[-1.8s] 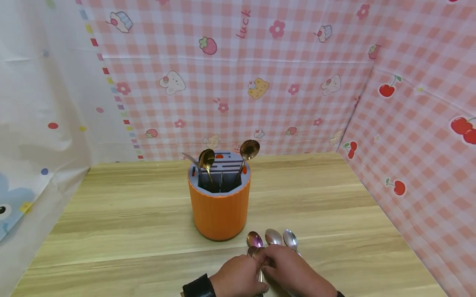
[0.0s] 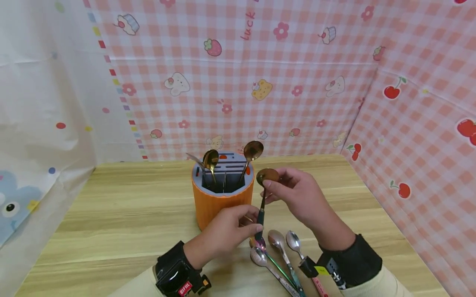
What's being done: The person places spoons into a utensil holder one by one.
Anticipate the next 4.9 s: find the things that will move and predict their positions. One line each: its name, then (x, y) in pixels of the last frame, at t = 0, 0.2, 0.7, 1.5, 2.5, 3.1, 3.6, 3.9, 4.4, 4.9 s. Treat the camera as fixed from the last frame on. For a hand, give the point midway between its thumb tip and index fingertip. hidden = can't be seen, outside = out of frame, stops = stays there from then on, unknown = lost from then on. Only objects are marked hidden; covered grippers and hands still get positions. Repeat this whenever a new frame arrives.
gold spoon with dark handle: (263, 205) (261, 188) (249, 150) (243, 170) stops
silver spoon with white patterned handle: (274, 274) (274, 274) (274, 274) (274, 274) (274, 274) (274, 274) (274, 274) (266, 265) stops
iridescent rainbow spoon: (275, 263) (275, 263) (275, 263) (275, 263) (275, 263) (275, 263) (275, 263) (275, 263) (258, 254) (254, 252)
left hand: (260, 221) (258, 207) (249, 173) (238, 170) (263, 219) (265, 256) (269, 267) (269, 273) stops
right hand: (262, 180) (259, 163) (247, 128) (242, 140) (258, 201) unknown

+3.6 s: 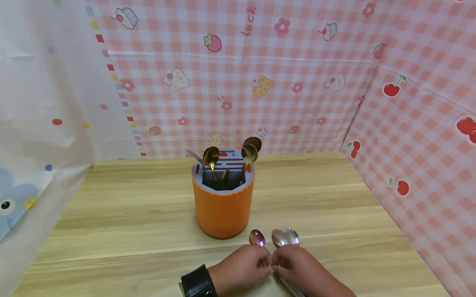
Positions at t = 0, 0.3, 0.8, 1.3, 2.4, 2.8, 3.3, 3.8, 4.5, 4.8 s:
silver spoon with white patterned handle: (283, 279) (271, 262) (274, 263) (274, 262) (270, 224) (262, 209) (252, 158) (242, 154) (244, 171) (245, 170)
iridescent rainbow spoon: (263, 247) (263, 247) (263, 250) (258, 249) (273, 272) stops
left hand: (270, 265) (271, 271) (271, 272) (272, 271) (270, 238) (261, 223) (250, 181) (242, 169) (238, 174) (241, 175)
right hand: (268, 261) (269, 263) (267, 258) (269, 262) (264, 212) (259, 180) (250, 130) (241, 124) (241, 137) (244, 149)

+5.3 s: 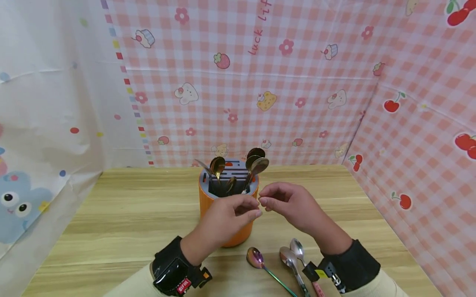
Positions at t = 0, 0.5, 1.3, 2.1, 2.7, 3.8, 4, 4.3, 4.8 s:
iridescent rainbow spoon: (274, 276) (274, 276) (274, 274) (274, 274) (274, 257) (261, 208) (257, 188) (247, 162) (242, 162)
left hand: (258, 208) (266, 244) (274, 272) (273, 276) (276, 274) (259, 230) (255, 212) (248, 185) (243, 178)
right hand: (258, 197) (263, 237) (267, 272) (269, 271) (268, 243) (259, 174) (257, 153) (249, 128) (243, 129)

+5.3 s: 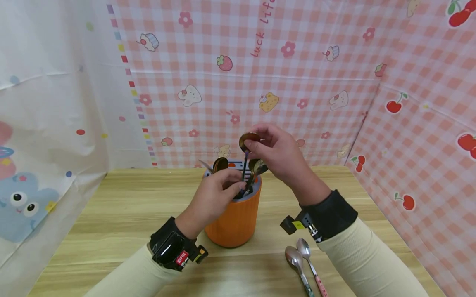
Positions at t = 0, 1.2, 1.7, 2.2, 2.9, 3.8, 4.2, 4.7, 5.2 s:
iridescent rainbow spoon: (245, 171) (260, 179) stops
silver spoon with green handle: (302, 275) (302, 275) (302, 275) (302, 275) (306, 273) (303, 260) (294, 251) (278, 236) (262, 188)
left hand: (243, 180) (251, 188) (274, 211) (286, 246) (299, 272) (298, 275) (290, 265) (279, 246) (261, 202)
right hand: (245, 139) (268, 140) (275, 184) (286, 235) (296, 268) (295, 247) (289, 227) (273, 214) (262, 168)

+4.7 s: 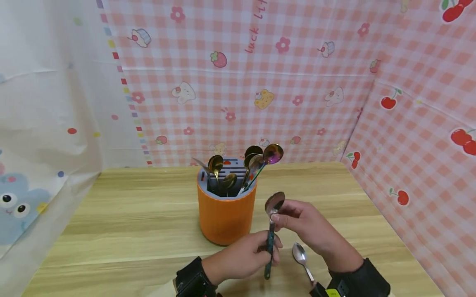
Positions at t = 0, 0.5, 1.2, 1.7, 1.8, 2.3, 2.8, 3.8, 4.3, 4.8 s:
silver spoon with green handle: (271, 235) (254, 187) (219, 153) (215, 175) stops
left hand: (274, 244) (256, 200) (226, 167) (218, 171) (217, 171) (230, 180) (261, 209) (290, 261) (293, 271) (292, 273)
right hand: (268, 212) (256, 166) (223, 132) (219, 136) (220, 137) (237, 158) (259, 197) (299, 263) (304, 266) (295, 256)

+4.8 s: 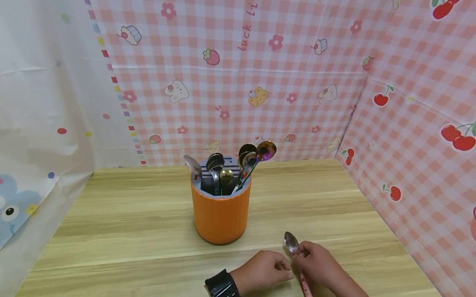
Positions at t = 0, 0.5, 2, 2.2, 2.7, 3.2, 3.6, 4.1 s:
silver spoon with pink handle: (300, 268) (283, 247) (208, 165) (208, 182) stops
left hand: (288, 270) (281, 253) (210, 175) (204, 172) (200, 175) (193, 187) (195, 194) (202, 201)
right hand: (290, 253) (277, 225) (204, 144) (203, 142) (207, 153) (226, 188) (246, 194) (242, 198)

